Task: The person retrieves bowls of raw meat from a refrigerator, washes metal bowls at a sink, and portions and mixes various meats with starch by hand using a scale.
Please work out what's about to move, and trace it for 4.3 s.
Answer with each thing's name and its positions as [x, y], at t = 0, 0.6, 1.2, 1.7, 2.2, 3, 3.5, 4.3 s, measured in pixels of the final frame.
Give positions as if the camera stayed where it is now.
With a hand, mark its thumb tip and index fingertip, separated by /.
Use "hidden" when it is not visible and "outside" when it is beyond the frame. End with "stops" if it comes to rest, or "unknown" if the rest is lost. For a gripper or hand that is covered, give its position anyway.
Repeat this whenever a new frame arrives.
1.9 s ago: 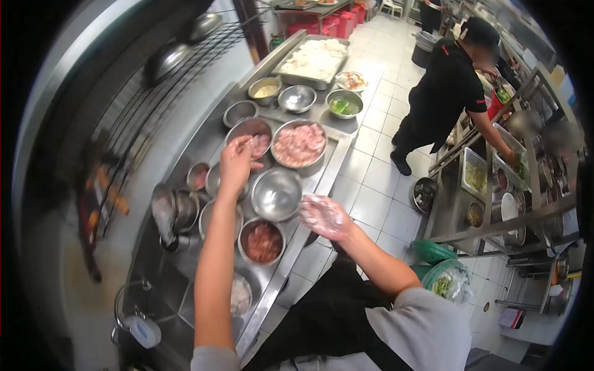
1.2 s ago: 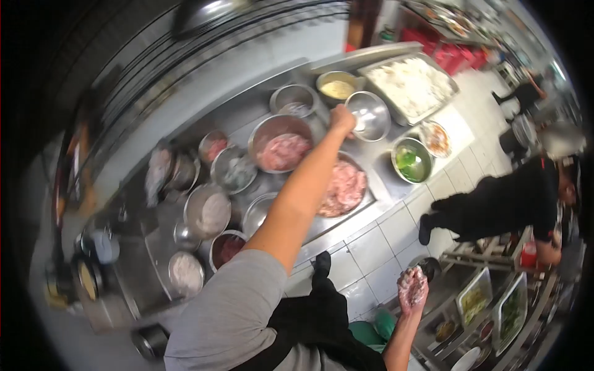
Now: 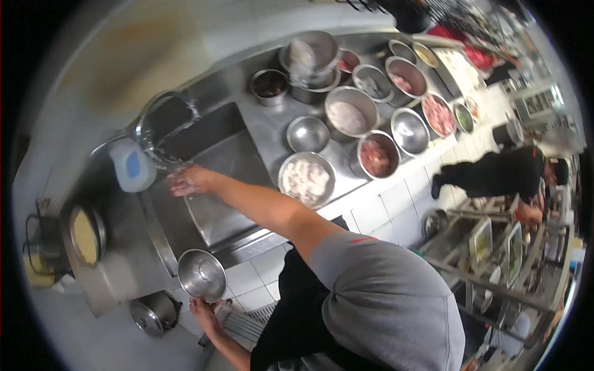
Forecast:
steel mixing bowl: [201, 275] [202, 276] [196, 287] [194, 273] [212, 270] [366, 204] [356, 198] [325, 202]
handful of marinated meat slices: hidden hidden hidden hidden [370, 160] [395, 144] [401, 144] [388, 156]
left hand: [199, 294]/[197, 289] [196, 294]/[191, 289] [193, 302]/[192, 295] [190, 291]/[188, 286] [206, 288]/[202, 283] [325, 211]/[323, 202] [313, 203]/[308, 195] [284, 212]/[282, 205]
right hand: [175, 168]/[170, 174] [161, 167]/[161, 162] [161, 169]/[161, 180] [171, 187]/[165, 180] [368, 160]/[364, 151] [400, 141]/[386, 133] [403, 144]/[392, 132] [389, 143]/[380, 141]

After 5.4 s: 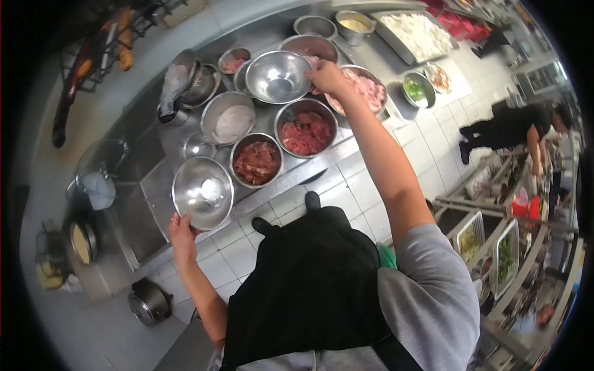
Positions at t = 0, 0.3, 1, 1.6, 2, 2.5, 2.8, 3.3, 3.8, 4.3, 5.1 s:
steel mixing bowl: [202, 193] [207, 209] [225, 187] [233, 165] [270, 136] [277, 128] [248, 129] [308, 122] [477, 181] [539, 197] [535, 213]
empty steel bowl: [278, 77] [258, 73] [253, 72] stops
portion of red meat strips: hidden hidden [300, 135] [304, 131] [300, 100] [279, 132] [252, 131] [307, 129] [486, 172] [535, 195] [531, 211]
left hand: [186, 209]/[188, 206] [191, 229]/[191, 225] [207, 206]/[209, 198] [215, 183]/[218, 176] [246, 145]/[248, 142] [248, 134]/[251, 131] [221, 136]/[225, 133] [278, 120]/[281, 120] [467, 163]/[465, 166] [538, 182]/[535, 180] [539, 199]/[534, 194]
right hand: [306, 73]/[313, 74] [282, 68]/[286, 71] [310, 135]/[301, 120] [309, 137]/[306, 128] [293, 103]/[285, 99] [307, 103]/[303, 96] [306, 144]/[310, 134] [347, 117]/[344, 109] [478, 187]/[481, 179] [484, 262]/[483, 262] [456, 294]/[454, 293]

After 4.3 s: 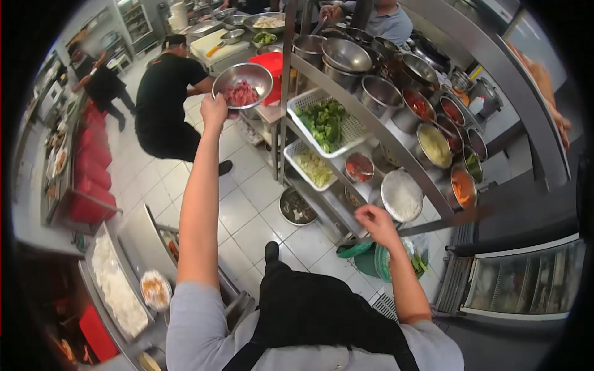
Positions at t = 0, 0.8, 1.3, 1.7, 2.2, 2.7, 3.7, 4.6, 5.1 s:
steel mixing bowl: [242, 86] [275, 64] [273, 61] [251, 60] [262, 201] [262, 325] outside outside outside
portion of red meat strips: [241, 94] [270, 67] [268, 65] [246, 65] [261, 207] [267, 324] outside stops
left hand: [219, 92]/[218, 96] [250, 53]/[244, 61] [255, 56]/[252, 65] [232, 61]/[233, 64] [239, 212]/[239, 220] [260, 346]/[264, 352] outside outside outside
right hand: [358, 217]/[358, 213] [393, 202]/[391, 201] [394, 203]/[390, 203] [395, 200]/[395, 197] [310, 205]/[303, 199] [270, 325]/[252, 327] outside outside outside

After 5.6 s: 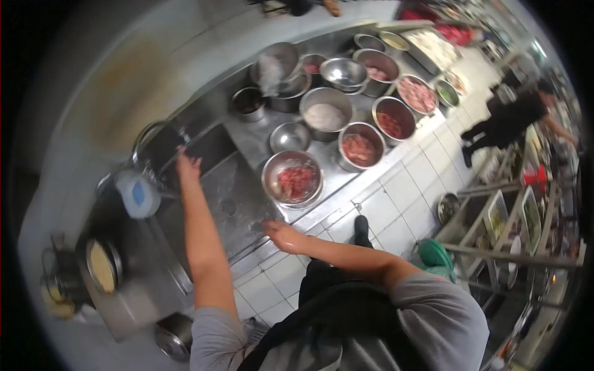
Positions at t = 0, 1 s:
steel mixing bowl: [292, 177] [408, 193]
steel bowl of starch-coated meat: [295, 204] [413, 219]
portion of red meat strips: [296, 182] [414, 196]
left hand: [179, 144]/[183, 148] [337, 130]/[336, 129]
right hand: [275, 236]/[269, 231] [421, 202]/[418, 202]

